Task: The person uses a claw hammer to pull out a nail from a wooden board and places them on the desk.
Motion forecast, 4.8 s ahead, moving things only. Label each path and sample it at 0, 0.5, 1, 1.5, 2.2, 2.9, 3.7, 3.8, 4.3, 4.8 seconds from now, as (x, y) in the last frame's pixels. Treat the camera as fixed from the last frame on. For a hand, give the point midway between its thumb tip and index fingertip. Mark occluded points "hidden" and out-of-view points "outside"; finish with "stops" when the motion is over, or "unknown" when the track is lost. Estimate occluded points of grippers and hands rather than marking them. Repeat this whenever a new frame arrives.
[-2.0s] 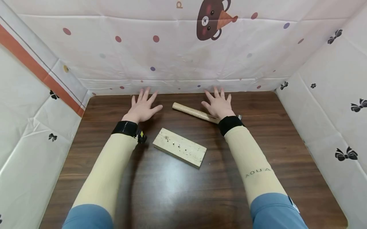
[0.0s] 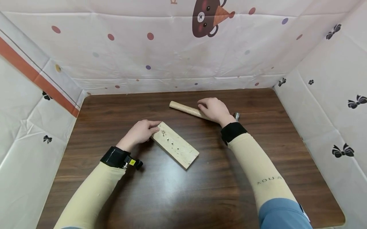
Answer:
wooden board: (175, 145) (173, 143) (171, 141) (171, 140) stops
claw hammer with wooden handle: (204, 115) (204, 115) (204, 115) (204, 115) (204, 115) (204, 115) (206, 109) (207, 109) (204, 105) (199, 101)
left hand: (160, 125) (159, 123) (159, 119) (163, 118) (166, 111) (162, 103) (162, 97) (163, 96) (180, 100) (204, 112)
right hand: (199, 104) (197, 111) (190, 118) (192, 117) (197, 111) (195, 113) (198, 106) (199, 105) (199, 98) (196, 94)

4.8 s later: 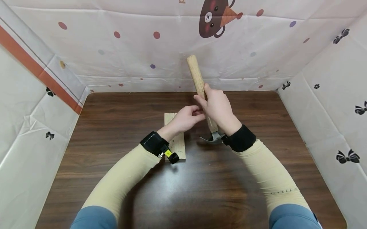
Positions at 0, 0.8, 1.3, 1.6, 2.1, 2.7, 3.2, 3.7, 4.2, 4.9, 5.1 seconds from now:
wooden board: (175, 138) (175, 138) (175, 138) (175, 138) (175, 138) (175, 138) (175, 138) (175, 137) (181, 135) (186, 135) (186, 135)
claw hammer with wooden handle: (204, 102) (204, 102) (204, 101) (209, 103) (214, 106) (214, 106) (212, 108) (211, 110) (211, 108) (200, 110) (193, 111)
left hand: (208, 113) (208, 110) (209, 110) (213, 117) (217, 122) (217, 120) (174, 108) (168, 116) (169, 118) (174, 117) (174, 117)
right hand: (201, 95) (201, 93) (199, 93) (198, 82) (202, 83) (205, 85) (205, 90) (201, 93) (202, 92) (187, 93) (180, 92)

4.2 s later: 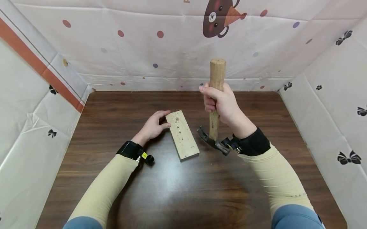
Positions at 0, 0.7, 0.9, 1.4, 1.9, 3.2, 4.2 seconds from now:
claw hammer with wooden handle: (215, 108) (204, 110) (196, 110) (190, 110) (188, 108) (189, 107) (192, 107)
right hand: (206, 92) (191, 92) (184, 92) (176, 87) (174, 85) (176, 84) (178, 87)

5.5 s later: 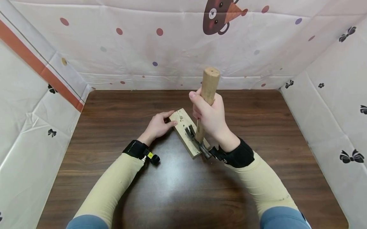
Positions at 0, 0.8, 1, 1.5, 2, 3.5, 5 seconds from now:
claw hammer with wooden handle: (205, 113) (219, 127) (223, 134) (222, 131) (227, 126) (225, 128) (223, 128)
small metal nail: hidden (191, 130) (191, 130) (190, 130) (189, 126) (157, 115) (130, 118)
right hand: (194, 98) (217, 117) (221, 126) (221, 122) (227, 117) (226, 119) (223, 120)

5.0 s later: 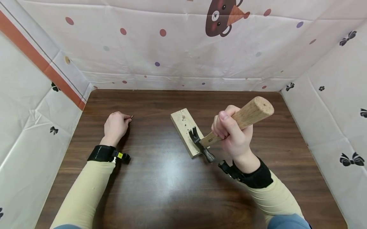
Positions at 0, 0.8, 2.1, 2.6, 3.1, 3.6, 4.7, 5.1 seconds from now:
claw hammer with wooden handle: (224, 128) (223, 127) (199, 107) (194, 104) (191, 104) (188, 103) (185, 101) (186, 102)
left hand: (130, 119) (129, 118) (178, 112) stops
right hand: (225, 120) (224, 119) (188, 87) (183, 83) (180, 82) (175, 80) (171, 76) (172, 78)

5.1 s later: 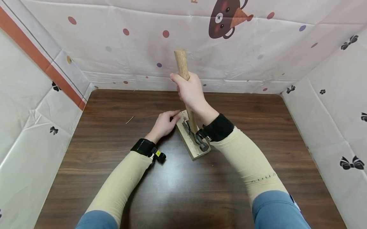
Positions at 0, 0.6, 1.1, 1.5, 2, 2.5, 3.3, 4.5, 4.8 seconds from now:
claw hammer with wooden handle: (188, 103) (191, 103) (196, 105) (206, 112) (219, 117) (220, 130) (222, 126) stops
right hand: (175, 79) (178, 81) (184, 85) (197, 96) (216, 103) (216, 118) (220, 117) stops

